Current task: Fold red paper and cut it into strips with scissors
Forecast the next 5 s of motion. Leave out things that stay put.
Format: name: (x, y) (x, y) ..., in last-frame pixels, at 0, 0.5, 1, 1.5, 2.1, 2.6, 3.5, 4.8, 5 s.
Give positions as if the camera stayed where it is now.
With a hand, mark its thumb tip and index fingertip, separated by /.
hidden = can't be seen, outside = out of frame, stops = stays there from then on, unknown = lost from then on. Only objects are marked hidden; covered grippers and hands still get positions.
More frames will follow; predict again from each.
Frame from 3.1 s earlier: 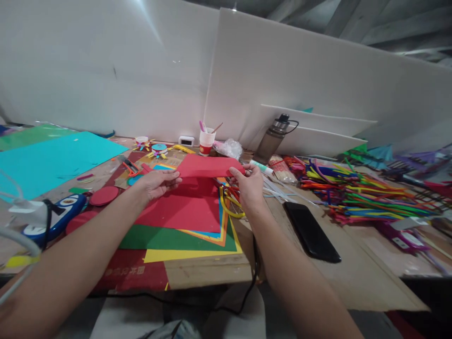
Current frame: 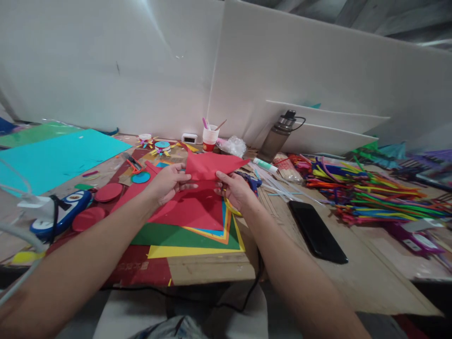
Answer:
red paper sheet: (210, 166) (217, 145) (207, 155) (201, 148) (200, 150) (201, 155) (201, 156) (201, 158) (197, 163)
left hand: (194, 176)/(196, 167) (195, 176)/(192, 168) (197, 172)/(196, 171) (194, 170)/(192, 167) (187, 169)/(187, 166) (185, 167)/(186, 165) (184, 164)/(185, 164) (186, 164)/(189, 165) (195, 172)/(196, 174)
right hand: (215, 172)/(219, 173) (221, 171)/(224, 171) (210, 174)/(212, 172) (214, 170)/(216, 172) (226, 168)/(226, 171) (230, 165)/(228, 171) (238, 160)/(227, 169) (219, 171)/(219, 177) (214, 173)/(213, 180)

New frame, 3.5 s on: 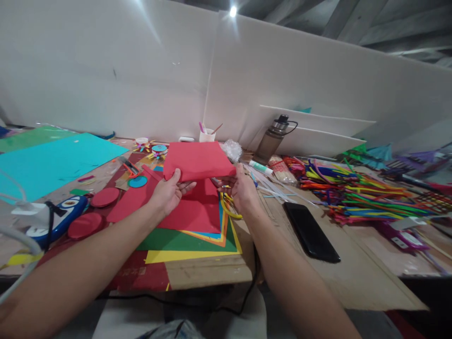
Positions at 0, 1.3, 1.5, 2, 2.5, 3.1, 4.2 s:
red paper sheet: (198, 160) (198, 162) (194, 166) (200, 168) (206, 170) (210, 173) (193, 170)
left hand: (182, 168)/(183, 168) (183, 169)/(186, 169) (192, 176)/(193, 178) (180, 171)/(181, 175) (182, 171)/(187, 174) (187, 173)/(193, 175) (186, 171)/(188, 175)
right hand: (234, 163)/(224, 172) (216, 174)/(216, 181) (211, 176)/(210, 183) (215, 175)/(214, 182) (209, 176)/(210, 179) (205, 178)/(206, 181) (214, 175)/(214, 180)

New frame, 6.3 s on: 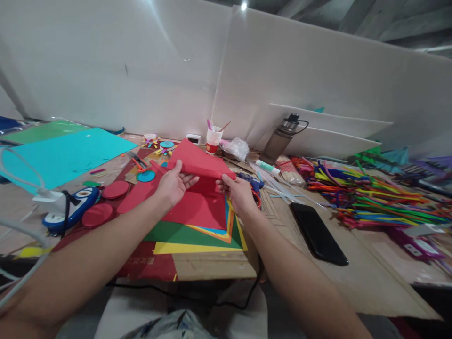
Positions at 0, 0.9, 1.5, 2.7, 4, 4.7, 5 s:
red paper sheet: (200, 162) (202, 166) (195, 163) (203, 169) (195, 166) (211, 166) (220, 162)
left hand: (181, 161)/(186, 163) (199, 174)/(202, 179) (202, 175)/(201, 174) (201, 170)/(198, 172) (196, 168)/(190, 169) (191, 165)/(187, 169) (181, 157)/(191, 160)
right hand: (221, 174)/(222, 178) (209, 177)/(209, 178) (205, 179)/(212, 175) (212, 173)/(215, 177) (237, 168)/(235, 167) (223, 168)/(226, 174) (231, 165)/(233, 171)

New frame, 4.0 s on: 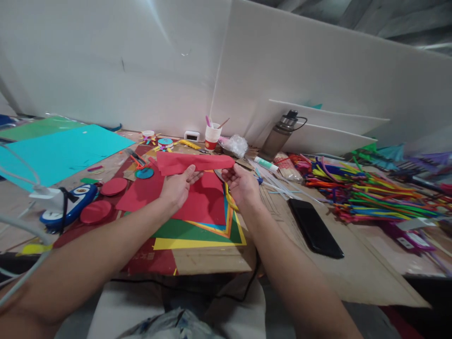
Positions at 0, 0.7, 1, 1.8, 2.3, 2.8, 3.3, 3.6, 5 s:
red paper sheet: (194, 163) (210, 163) (219, 159) (213, 164) (224, 171) (218, 170) (221, 170) (221, 170) (221, 166)
left hand: (195, 164)/(189, 166) (190, 162)/(186, 165) (180, 154)/(190, 157) (190, 163)/(193, 161) (199, 168)/(199, 169) (199, 167)/(200, 171) (197, 166)/(198, 174) (198, 161)/(205, 171) (204, 167)/(204, 169)
right hand: (236, 164)/(234, 164) (222, 164)/(225, 171) (230, 161)/(232, 167) (217, 170)/(218, 180) (202, 176)/(203, 174) (202, 178)/(205, 184) (203, 178)/(206, 182) (204, 177)/(206, 180) (210, 172)/(213, 173)

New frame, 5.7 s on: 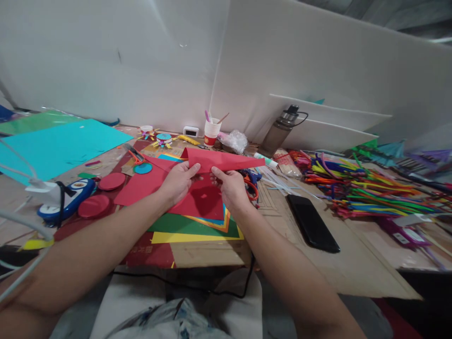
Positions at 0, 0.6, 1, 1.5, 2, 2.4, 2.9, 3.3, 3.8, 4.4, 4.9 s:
right hand: (211, 167)/(213, 170) (212, 167)/(214, 170) (212, 167)/(215, 169) (212, 167)/(214, 169) (210, 167)/(212, 168) (211, 167)/(213, 165) (210, 168)/(213, 166) (213, 165)/(217, 168) (221, 163)/(224, 167) stops

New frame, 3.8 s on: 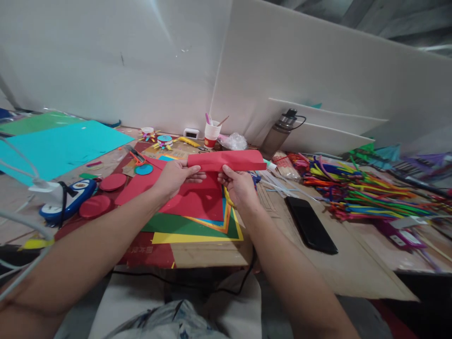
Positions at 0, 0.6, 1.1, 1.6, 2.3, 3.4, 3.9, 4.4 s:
red paper sheet: (225, 161) (225, 161) (225, 159) (222, 156) (230, 165) (225, 163) (222, 164) (213, 160)
left hand: (202, 167)/(202, 167) (203, 167)/(203, 165) (202, 165)/(201, 166) (200, 163)/(199, 162) (209, 169)/(210, 169) (206, 167)/(202, 171) (207, 167)/(203, 168) (195, 159)/(192, 162)
right hand: (221, 165)/(224, 168) (221, 164)/(223, 169) (221, 162)/(223, 167) (227, 158)/(227, 164) (210, 169)/(212, 174) (211, 169)/(213, 172) (211, 168)/(212, 171) (224, 162)/(227, 167)

